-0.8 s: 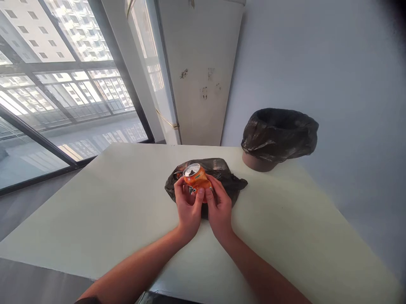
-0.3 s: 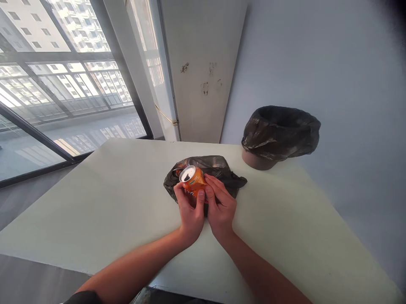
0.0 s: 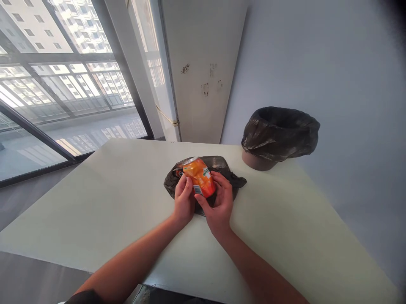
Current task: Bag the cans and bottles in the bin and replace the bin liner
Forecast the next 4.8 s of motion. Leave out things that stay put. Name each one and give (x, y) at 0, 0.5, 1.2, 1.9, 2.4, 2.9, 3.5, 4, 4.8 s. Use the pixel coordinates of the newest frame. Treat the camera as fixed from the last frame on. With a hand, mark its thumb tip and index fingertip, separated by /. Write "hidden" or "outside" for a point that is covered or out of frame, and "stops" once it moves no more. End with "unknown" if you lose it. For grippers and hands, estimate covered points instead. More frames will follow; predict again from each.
dented orange soda can: (199, 177) (184, 176) (147, 161) (142, 160) stops
clear plastic bottle with teal cap: hidden hidden (187, 187) (187, 187) (187, 187) (187, 183) (179, 187) (122, 172) (104, 164)
loose black garbage bag: (214, 172) (214, 172) (193, 185) (199, 181) (201, 182) (194, 182) (173, 187) (188, 186) (188, 192)
left hand: (192, 178)/(198, 172) (183, 179)/(192, 166) (150, 164)/(145, 157) (182, 179)/(187, 178) (183, 180)/(187, 165) (183, 190)/(197, 178) (187, 188)/(195, 179) (152, 185)/(145, 158) (121, 158)/(103, 159)
right hand: (200, 193)/(215, 178) (191, 197)/(203, 186) (186, 208)/(183, 211) (201, 192)/(196, 186) (205, 196)/(195, 181) (195, 200)/(182, 194) (185, 233)/(174, 235) (203, 193)/(200, 190) (205, 197)/(202, 191)

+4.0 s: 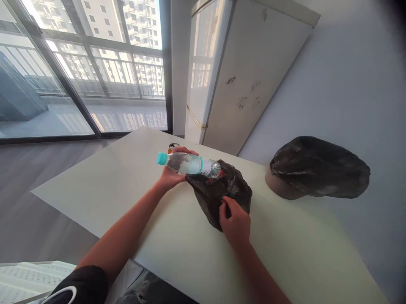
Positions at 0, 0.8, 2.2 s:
clear plastic bottle with teal cap: (189, 165) (144, 148) (154, 140)
loose black garbage bag: (223, 193) (215, 197) (222, 198)
left hand: (191, 181)/(187, 153) (155, 146)/(140, 142) (203, 179)/(205, 178)
right hand: (227, 202)/(222, 198) (223, 206)/(221, 199) (235, 201)/(242, 183)

